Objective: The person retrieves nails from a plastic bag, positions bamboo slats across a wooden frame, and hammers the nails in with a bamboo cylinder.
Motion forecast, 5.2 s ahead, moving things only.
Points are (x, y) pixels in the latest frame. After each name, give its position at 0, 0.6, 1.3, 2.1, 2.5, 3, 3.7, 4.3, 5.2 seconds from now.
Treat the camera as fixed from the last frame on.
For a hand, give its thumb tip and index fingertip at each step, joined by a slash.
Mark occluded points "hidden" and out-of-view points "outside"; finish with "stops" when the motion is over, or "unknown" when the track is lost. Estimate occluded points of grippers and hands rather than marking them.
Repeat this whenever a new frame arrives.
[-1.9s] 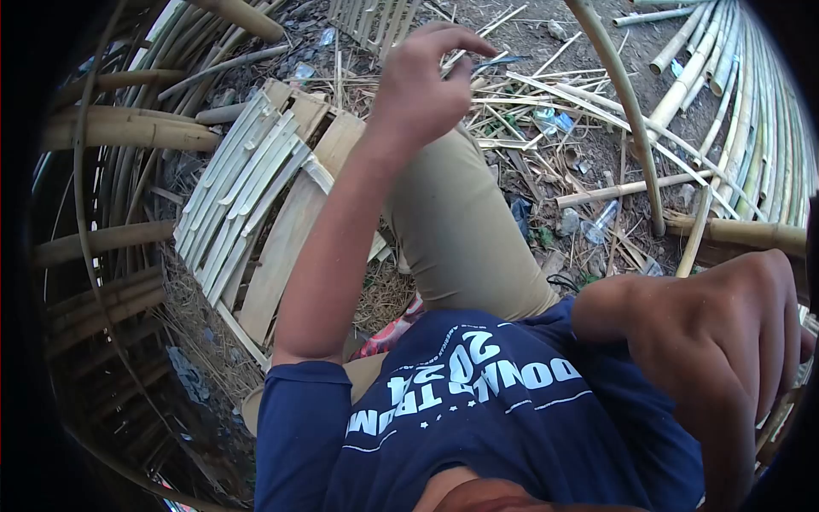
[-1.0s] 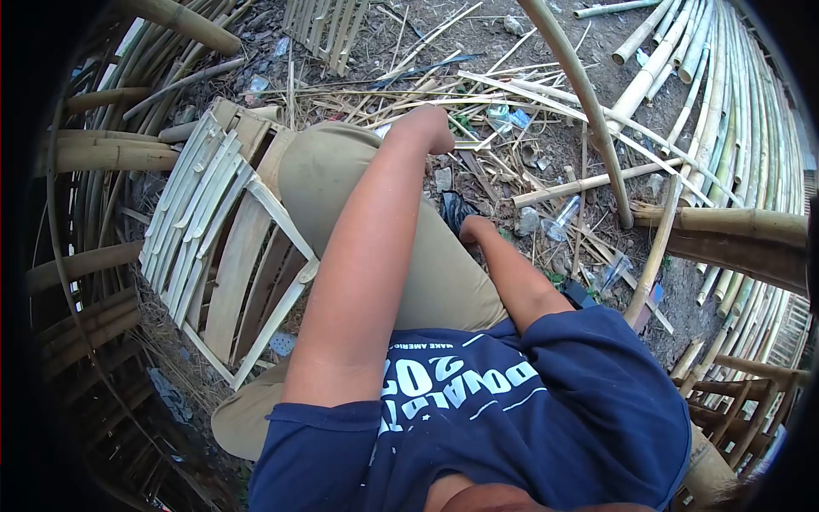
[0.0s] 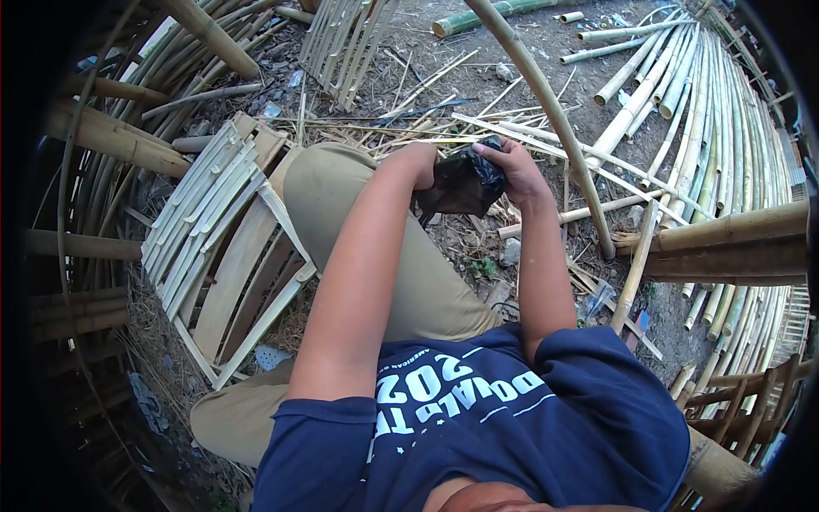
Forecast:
black plastic bag: (461, 183) (455, 191) (452, 196) (458, 201) (453, 196) stops
clear plastic cup with straw: (546, 246) (546, 246) (546, 246) (546, 246) (545, 243) (535, 209) (529, 333) (524, 329) (538, 306)
left hand: (423, 179)/(430, 166) (429, 179)/(441, 165) (427, 196)/(447, 182) (420, 189)/(438, 156) (416, 188)/(431, 152) stops
right hand: (475, 146)/(475, 148) (475, 148)/(482, 149) (440, 201)/(452, 196) (540, 242)/(538, 244) (560, 224)/(564, 225) (562, 209)/(571, 189) (589, 387)/(604, 364) (584, 395)/(600, 373) (582, 375)/(598, 354)

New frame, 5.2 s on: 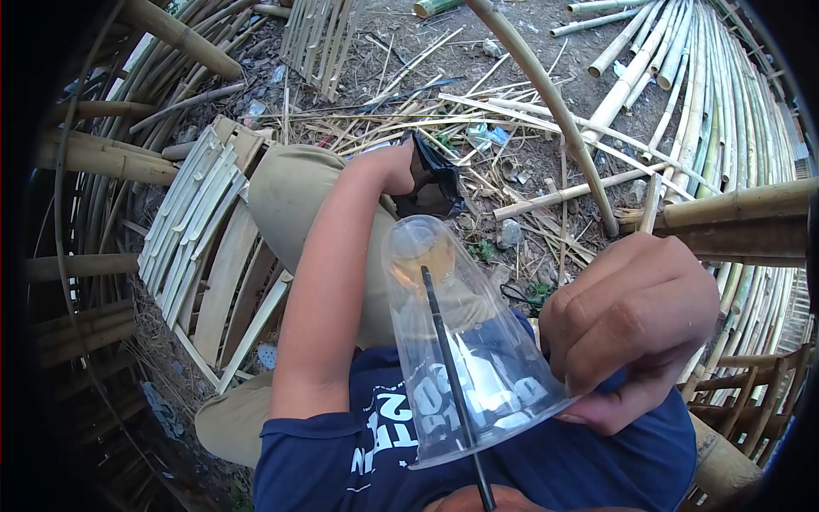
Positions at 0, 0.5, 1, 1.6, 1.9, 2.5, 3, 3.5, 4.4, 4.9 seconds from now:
black plastic bag: (430, 179) (433, 185) (438, 174) (468, 151) (456, 169) (447, 172) (455, 169) hidden hidden hidden
clear plastic cup with straw: (461, 348) (521, 121) (539, 193) (515, 188) (515, 188) (515, 188) (515, 188) hidden hidden hidden
small metal nail: hidden hidden hidden hidden hidden hidden hidden hidden (180, 297) (195, 313)
left hand: (396, 179)/(404, 136) (394, 181)/(406, 139) (404, 176)/(415, 129) (433, 167)/(445, 125) (420, 171)/(434, 141) (419, 172)/(424, 162) (419, 164)/(424, 156) (402, 116)/(421, 88) (184, 301)/(180, 292) (199, 315)/(197, 309)
right hand: (552, 407)/(571, 386) (544, 124)/(547, 120) (539, 204)/(539, 209) (439, 174)/(441, 173) (420, 168)/(429, 161) (415, 178)/(419, 171) (445, 175)/(454, 178) (418, 158)/(420, 151) (307, 159)/(316, 158) (353, 222)/(359, 218)

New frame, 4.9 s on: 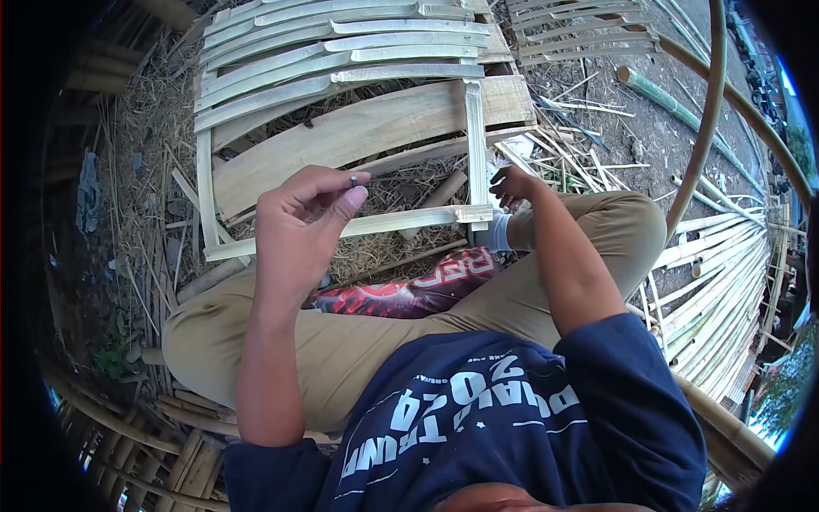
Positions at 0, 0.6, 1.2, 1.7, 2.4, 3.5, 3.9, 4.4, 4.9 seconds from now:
short thick bamboo cylinder: (434, 205) (434, 205) (523, 234) (718, 212) (554, 170) (681, 221) (745, 260) (755, 175) (638, 58)
small metal nail: (353, 180) (418, 187) hidden hidden hidden hidden hidden hidden hidden
left hand: (363, 192)/(363, 179) (422, 202)/(422, 193) (460, 192)/(470, 183) (537, 224)/(537, 221) (495, 216)/(490, 217) (504, 225)/(495, 225) (537, 180)/(538, 176) (549, 112)/(546, 96) (458, 51)/(473, 43)
right hand: (490, 194)/(489, 191) (440, 213)/(444, 203) (518, 194)/(526, 183) (660, 166)/(664, 165) (556, 202)/(559, 208) (565, 211)/(569, 218) (661, 169)/(658, 167) (642, 115)/(640, 106) (567, 76)/(561, 83)

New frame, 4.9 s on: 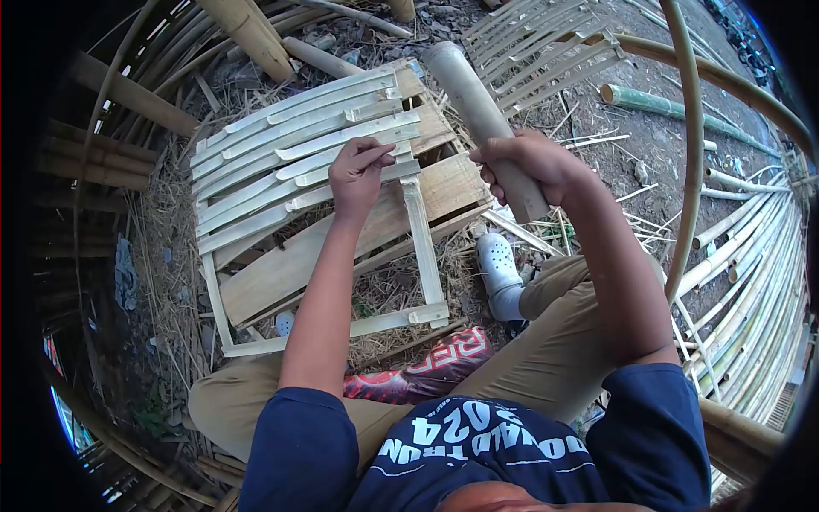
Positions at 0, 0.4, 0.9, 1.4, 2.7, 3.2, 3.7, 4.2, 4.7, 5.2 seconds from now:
short thick bamboo cylinder: (485, 128) (467, 132) (449, 140) (435, 136) (486, 156) (464, 195) (443, 196) (442, 184) (453, 172) (448, 173)
left hand: (384, 155)/(392, 143) (390, 159)/(393, 135) (394, 164)/(393, 157) (397, 159)/(395, 150) (404, 167)/(400, 161) (404, 171)/(399, 164) (404, 162)/(396, 160) (405, 166)/(396, 162) stops
right hand: (477, 155)/(480, 161) (450, 168)/(465, 163) (429, 180)/(440, 164) (417, 172)/(426, 160) (480, 191)/(490, 182) (446, 232)/(457, 219) (425, 242)/(437, 220) (432, 222)/(449, 212) (476, 212)/(490, 192) (477, 215)/(491, 194)

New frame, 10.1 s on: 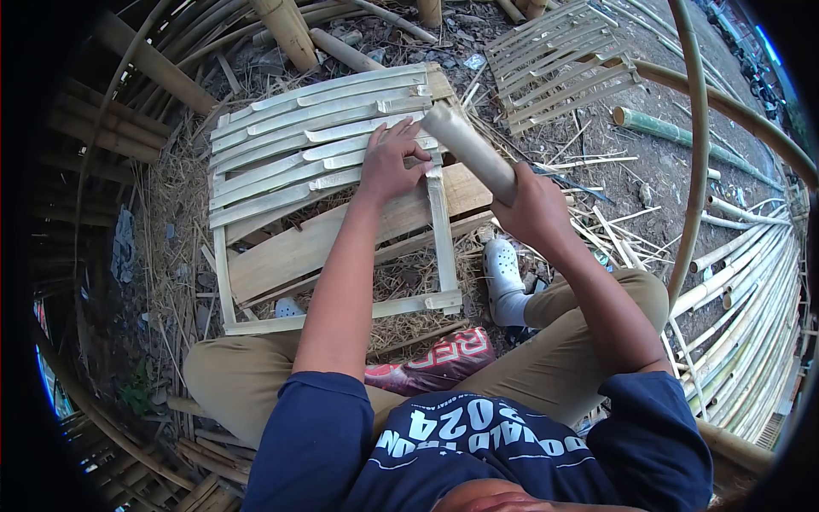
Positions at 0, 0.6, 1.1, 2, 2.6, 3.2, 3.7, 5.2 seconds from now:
short thick bamboo cylinder: (477, 159) (478, 168) (468, 158) (469, 170) (462, 164) (464, 163) (490, 115) (489, 120)
left hand: (431, 166)/(423, 161) (416, 169)/(415, 119) (417, 169)/(410, 114) (414, 168)/(408, 116) unknown
right hand: (503, 202)/(516, 183) (506, 207)/(518, 186) (506, 196)/(512, 177) (502, 202)/(512, 180) (496, 207)/(507, 188) (498, 201)/(509, 183) (488, 184)/(506, 164) (486, 181)/(506, 161)

